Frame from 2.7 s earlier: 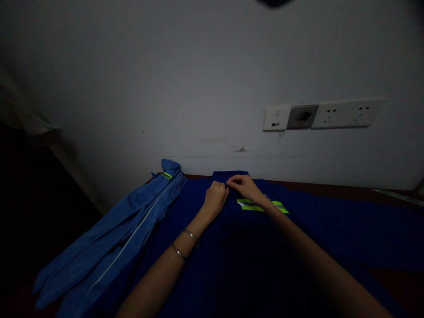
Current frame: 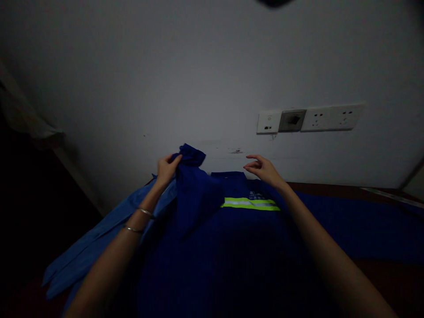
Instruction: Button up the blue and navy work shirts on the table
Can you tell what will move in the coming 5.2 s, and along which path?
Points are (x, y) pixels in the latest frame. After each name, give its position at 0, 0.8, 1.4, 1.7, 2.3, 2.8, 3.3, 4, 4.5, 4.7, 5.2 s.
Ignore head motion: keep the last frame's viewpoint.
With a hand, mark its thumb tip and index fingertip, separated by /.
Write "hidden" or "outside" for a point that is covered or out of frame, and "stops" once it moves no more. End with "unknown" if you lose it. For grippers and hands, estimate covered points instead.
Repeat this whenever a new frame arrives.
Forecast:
navy work shirt with reflective stripe: (225, 243) (221, 245) (217, 245) (216, 243) (216, 243) (216, 244) stops
right hand: (246, 168)/(246, 158) (250, 170)/(247, 162) (202, 214)/(198, 215) (198, 211)/(197, 215) (196, 213)/(196, 216) (195, 209)/(198, 212) (195, 208)/(199, 212) (197, 211)/(199, 213) (195, 208)/(197, 210) stops

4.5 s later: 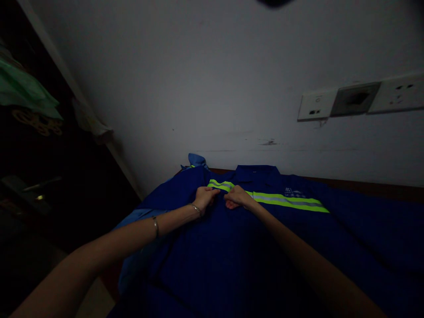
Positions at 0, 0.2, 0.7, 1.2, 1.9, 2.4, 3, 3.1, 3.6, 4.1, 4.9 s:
navy work shirt with reflective stripe: (247, 238) (247, 238) (248, 239) (248, 240) (253, 238) (256, 234) (255, 232) (255, 232) stops
left hand: (221, 190)/(214, 195) (220, 186)/(216, 190) (218, 182)/(214, 187) (213, 174)/(213, 183) (279, 176)/(277, 183) (277, 185)/(279, 194) (276, 205)/(275, 211) (279, 207)/(276, 213) (284, 208)/(276, 213) (280, 209)/(276, 212) (287, 190)/(277, 197)
right hand: (224, 199)/(226, 201) (223, 196)/(224, 197) (224, 197)/(225, 198) (231, 184)/(234, 186) (311, 210)/(305, 212) (309, 216)/(305, 215) (306, 218)/(304, 218) (308, 217)/(304, 217) (305, 217)/(303, 216) (309, 216)/(306, 215) (303, 210)/(299, 210)

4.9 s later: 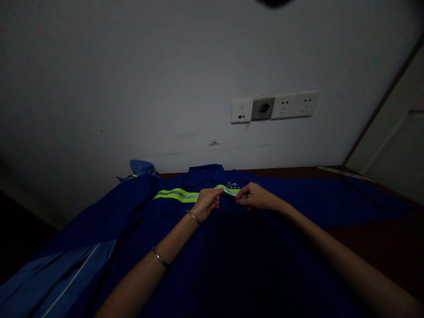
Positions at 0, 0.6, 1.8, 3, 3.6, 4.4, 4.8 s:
left hand: (226, 188)/(219, 196) (222, 186)/(217, 193) (221, 185)/(217, 193) (232, 203)/(236, 205) (232, 206)/(235, 208) (234, 202)/(233, 206) (227, 200)/(224, 203)
right hand: (238, 204)/(237, 203) (243, 201)/(231, 198) (231, 199)/(232, 199) (231, 198)/(234, 197) (231, 198)/(234, 198) (238, 200)/(235, 198) (239, 211)/(232, 203)

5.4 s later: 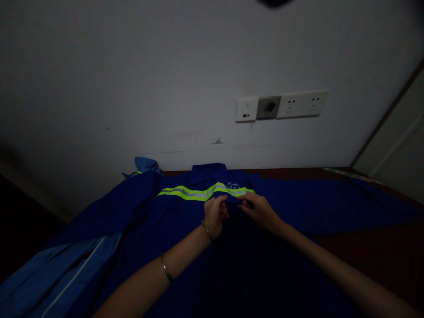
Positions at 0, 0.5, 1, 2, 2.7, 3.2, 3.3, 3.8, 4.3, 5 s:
left hand: (227, 196)/(222, 202) (228, 194)/(221, 200) (228, 193)/(222, 198) (203, 177)/(204, 186) (199, 188)/(199, 192) (201, 196)/(202, 196) (202, 197)/(203, 196) (207, 199)/(201, 201) (207, 195)/(200, 198) (207, 194)/(199, 197)
right hand: (241, 206)/(236, 201) (242, 205)/(237, 200) (242, 205)/(236, 201) (244, 201)/(242, 197) (211, 194)/(205, 195) (214, 204)/(211, 203) (214, 203)/(211, 204) (214, 198)/(212, 199) (212, 201)/(211, 202) (210, 203)/(210, 201)

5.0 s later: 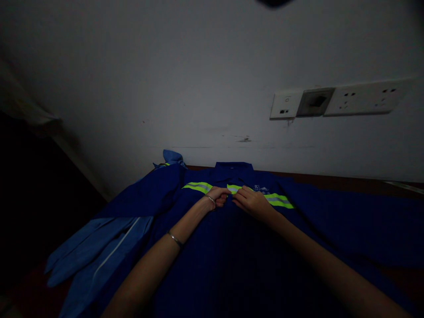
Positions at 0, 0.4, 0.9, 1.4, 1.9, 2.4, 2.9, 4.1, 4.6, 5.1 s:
right hand: (235, 201)/(235, 200) (236, 199)/(236, 201) (236, 197)/(235, 197) (235, 197)/(235, 198) (235, 198)/(233, 198) (234, 193)/(234, 193) (232, 194)/(235, 195) (233, 192)/(234, 194) (233, 193)/(236, 191) (239, 187)/(238, 187)

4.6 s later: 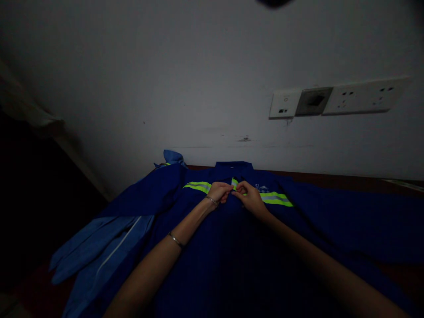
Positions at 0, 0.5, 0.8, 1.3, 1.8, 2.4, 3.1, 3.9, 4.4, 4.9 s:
navy work shirt with reflective stripe: (228, 234) (227, 235) (227, 237) (226, 243) stops
left hand: (236, 186)/(229, 192) (230, 186)/(224, 192) (235, 195)/(228, 200) (236, 220)/(226, 223) (236, 230)/(225, 233) (232, 226)/(223, 228) (233, 224)/(226, 226) (235, 220)/(228, 225) (234, 217)/(229, 221) (231, 214)/(221, 219)
right hand: (233, 192)/(236, 190) (239, 186)/(238, 186) (236, 186)/(234, 187) (239, 237)/(237, 235) (238, 242)/(235, 241) (237, 240)/(232, 237) (236, 230)/(233, 231) (238, 230)/(237, 230) (240, 230)/(237, 228) (240, 230)/(235, 227)

